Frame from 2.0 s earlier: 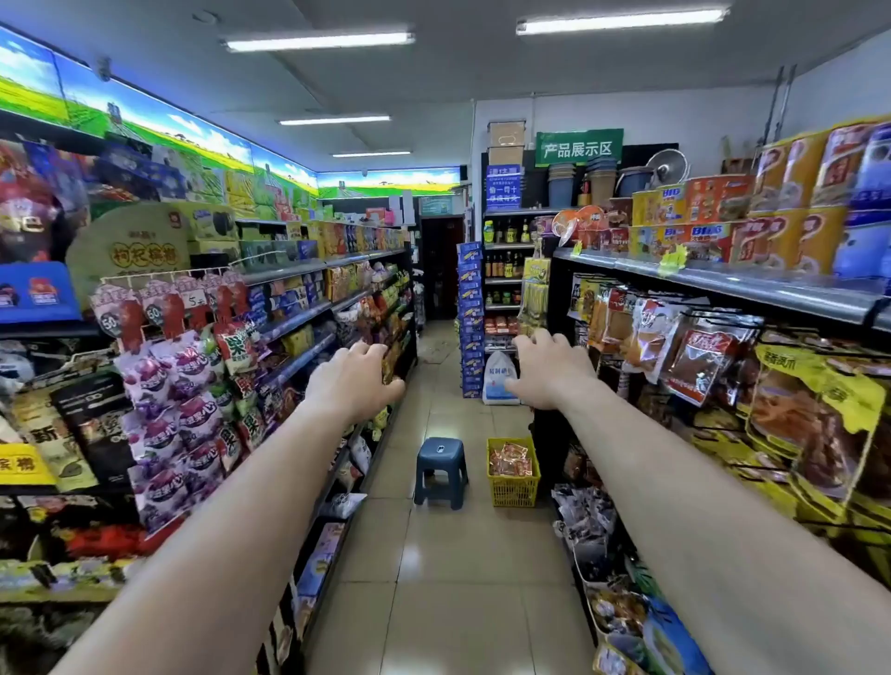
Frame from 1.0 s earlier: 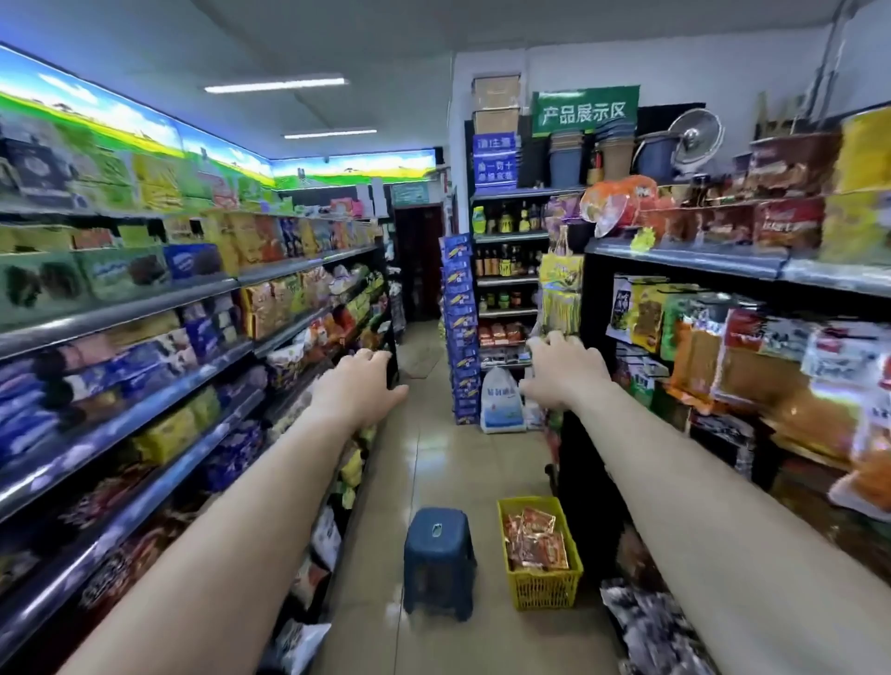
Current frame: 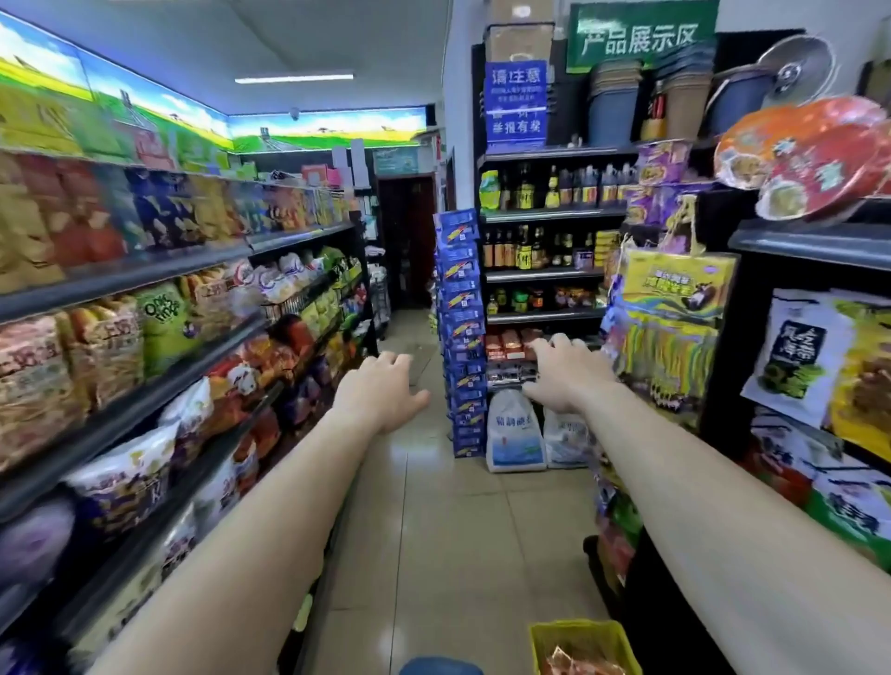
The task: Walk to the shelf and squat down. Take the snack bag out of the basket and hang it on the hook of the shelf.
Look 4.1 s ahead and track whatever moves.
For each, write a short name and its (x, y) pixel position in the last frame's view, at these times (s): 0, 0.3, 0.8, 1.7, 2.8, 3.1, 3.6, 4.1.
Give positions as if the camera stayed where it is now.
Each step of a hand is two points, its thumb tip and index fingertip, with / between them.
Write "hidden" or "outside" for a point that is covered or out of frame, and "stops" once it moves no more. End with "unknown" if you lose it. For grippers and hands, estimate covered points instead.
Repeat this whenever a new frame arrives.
left hand: (428, 388)/(407, 354) (461, 337)/(446, 321) (499, 288)/(487, 276) (576, 276)/(586, 262) (697, 466)/(721, 461) (696, 550)/(715, 545) (667, 630)/(684, 620) (604, 646)/(618, 636)
right hand: (521, 385)/(535, 351) (531, 333)/(541, 312) (546, 297)/(556, 282) (591, 280)/(618, 264) (743, 501)/(802, 517) (729, 571)/(776, 580) (689, 669)/outside outside

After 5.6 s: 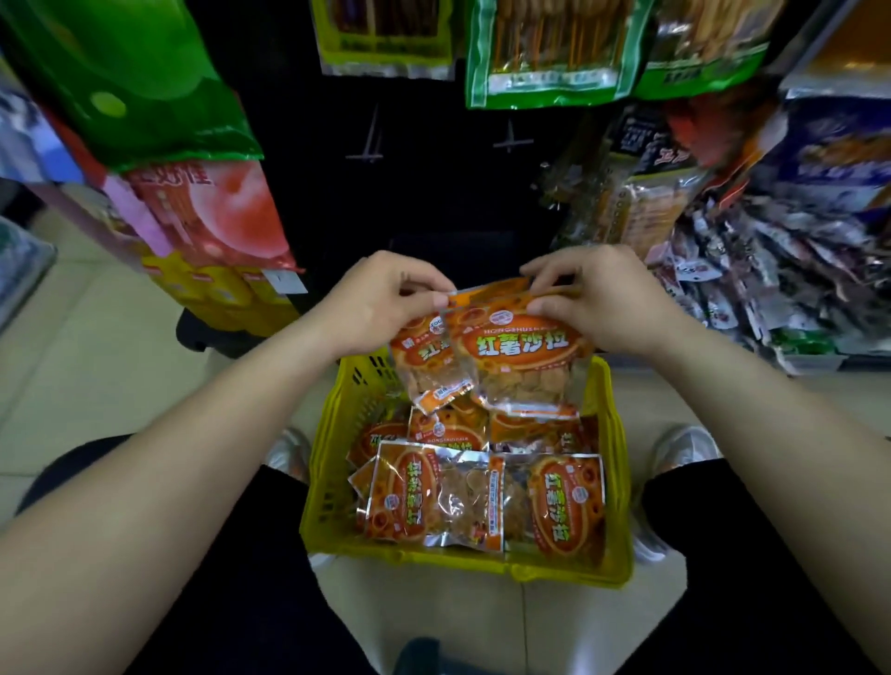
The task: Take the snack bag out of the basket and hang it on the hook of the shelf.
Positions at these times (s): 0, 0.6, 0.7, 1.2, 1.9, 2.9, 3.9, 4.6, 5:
orange snack bag: (515, 353) (498, 314) (494, 312) (480, 294) (464, 301) (441, 253) (420, 211) stops
left hand: (451, 298)/(462, 299) (467, 278)/(461, 276) (461, 282)/(447, 285) (440, 256)/(438, 235) (445, 256)/(449, 242) (422, 309)/(412, 289) (430, 267)/(423, 236) (426, 266)/(420, 236) (415, 294)/(406, 272)
right hand: (525, 308)/(531, 302) (505, 267)/(519, 260) (501, 264)/(519, 260) (517, 228)/(523, 240) (491, 263)/(495, 255) (449, 223)/(451, 216) (453, 214)/(464, 191) (446, 273)/(439, 239) (476, 287)/(478, 264)

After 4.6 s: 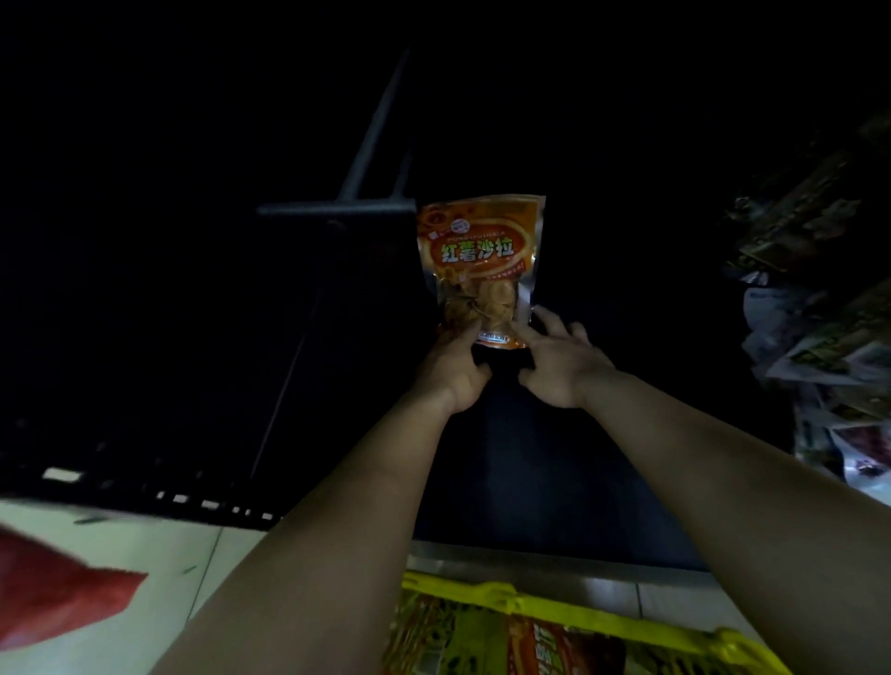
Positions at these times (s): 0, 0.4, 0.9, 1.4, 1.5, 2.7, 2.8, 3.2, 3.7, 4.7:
left hand: (488, 363)/(478, 310) (475, 456)/(456, 398) outside/(460, 665) outside/(504, 662) outside outside outside unknown
right hand: (522, 377)/(510, 316) (606, 454)/(601, 391) outside outside outside outside unknown

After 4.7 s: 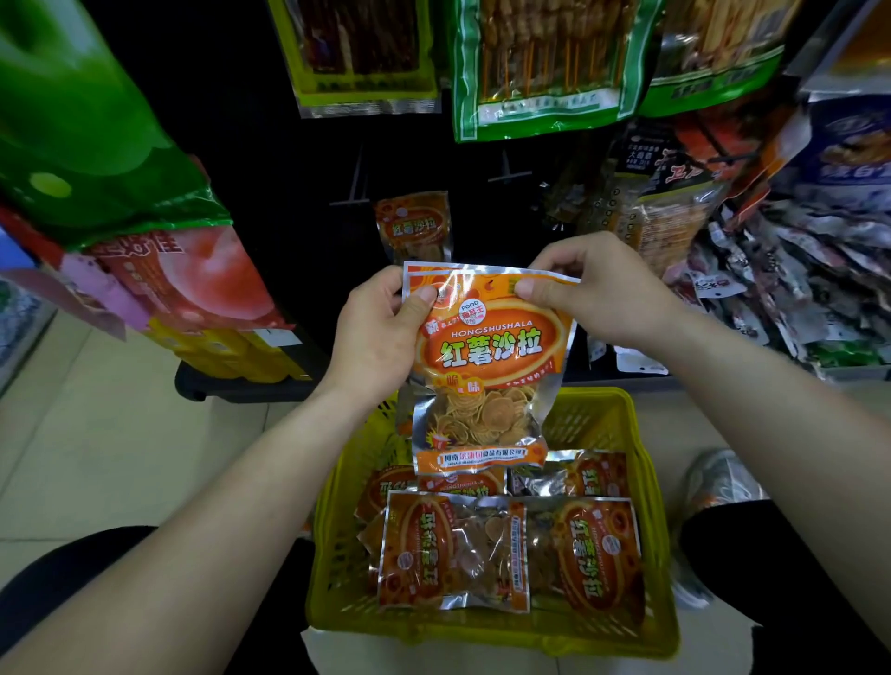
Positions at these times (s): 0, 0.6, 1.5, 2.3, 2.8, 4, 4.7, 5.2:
orange snack bag: (487, 365) (485, 356) (441, 289) (407, 252) stops
orange snack bag: (466, 348) (473, 349) (439, 287) (410, 246) (412, 248) hidden hidden hidden
orange snack bag: (454, 551) (454, 551) (454, 551) (454, 551) (454, 551) (454, 543) (502, 530) (503, 530)
orange snack bag: (462, 483) (462, 483) (462, 483) (462, 483) (462, 483) (462, 483) (438, 522) (437, 522)
left hand: (425, 286)/(435, 282) (434, 289)/(440, 288) (426, 339)/(424, 326) (433, 306)/(417, 270) (425, 328)/(413, 295) (411, 492)/(413, 482) (444, 471)/(436, 446) (455, 467)/(448, 468)
right hand: (514, 281)/(520, 291) (517, 303)/(515, 295) (445, 256)/(448, 250) (446, 245)/(460, 219) (483, 323)/(487, 299) (480, 518)/(475, 491) (518, 492)/(518, 480) (486, 475)/(492, 466)

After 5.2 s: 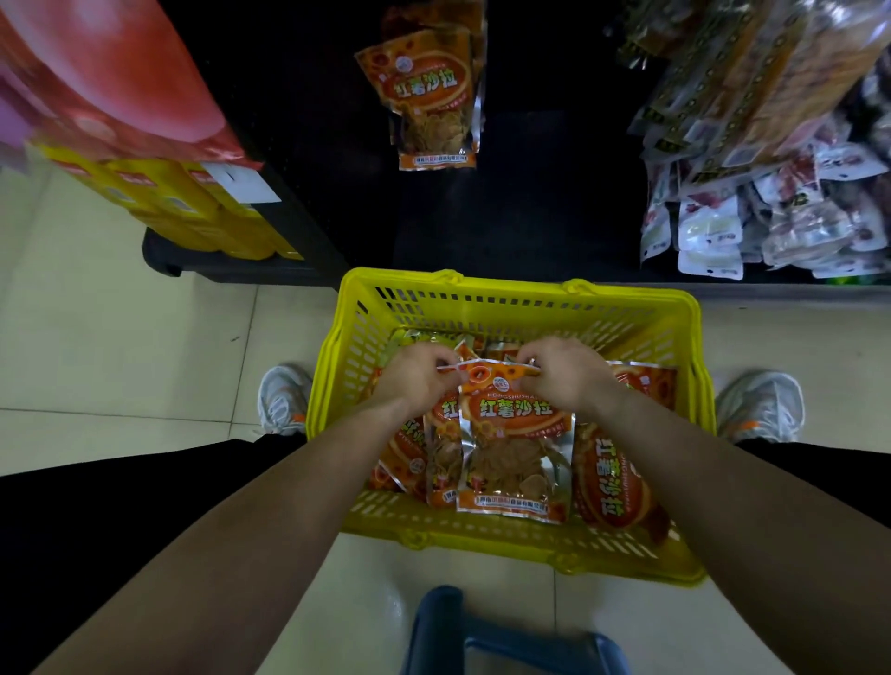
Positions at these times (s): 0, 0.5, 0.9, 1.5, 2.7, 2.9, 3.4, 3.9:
orange snack bag: (515, 438) (544, 351) (641, 269) (642, 219) (602, 234) (600, 231) (563, 247) (496, 244)
orange snack bag: (445, 429) (436, 318) (448, 167) (452, 116) (594, 207) (593, 208) (560, 232) (484, 233)
left hand: (470, 372)/(462, 372) (436, 289)/(434, 272) (410, 95)/(410, 91) outside (506, 50)/(512, 32) (506, 50)/(512, 32) (501, 100)/(520, 88) (416, 175)/(416, 147)
right hand: (506, 382)/(513, 373) (540, 317)/(557, 322) (684, 172)/(727, 168) (686, 76)/(730, 38) (688, 6)/(734, 71) (681, 17)/(724, 77) (593, 134)/(614, 119) (491, 153)/(495, 141)

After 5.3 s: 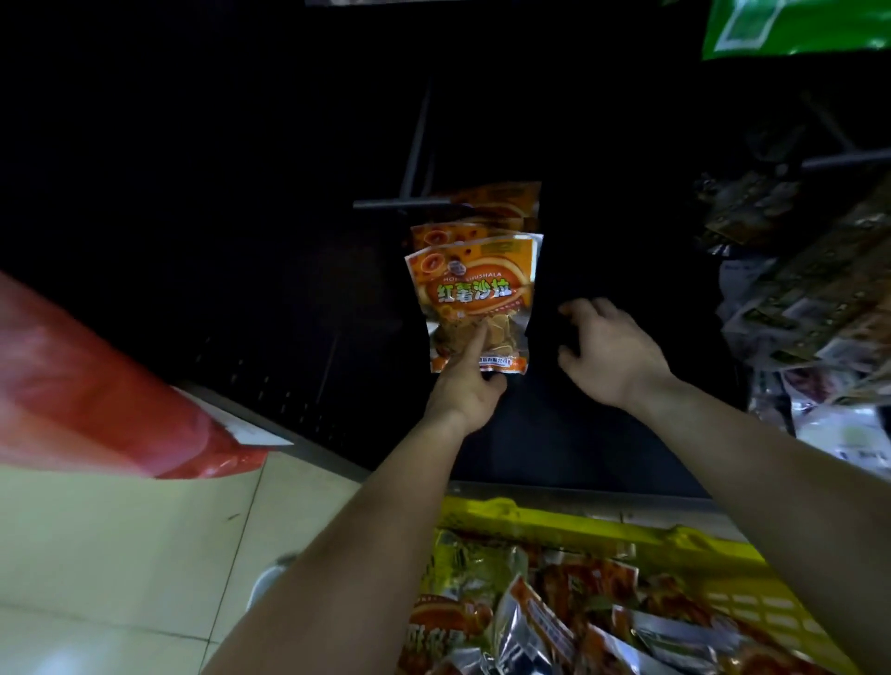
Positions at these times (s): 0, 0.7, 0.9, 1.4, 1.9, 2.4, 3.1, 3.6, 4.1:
orange snack bag: (476, 302) (479, 337) stops
orange snack bag: (479, 295) (485, 322) stops
orange snack bag: (522, 633) (522, 633) (522, 633) outside (531, 632) (580, 624) (509, 561) (526, 555) (523, 584)
orange snack bag: (682, 651) (682, 651) (682, 651) (682, 651) (682, 651) (682, 651) outside (678, 662) (736, 645)
left hand: (502, 375)/(482, 317) (474, 601)/(470, 574) outside/(461, 636) outside outside outside (496, 589)/(485, 564) (525, 661)/(523, 647) outside
right hand: (564, 350)/(567, 305) (664, 589)/(647, 556) outside/(619, 652) outside outside outside outside outside outside

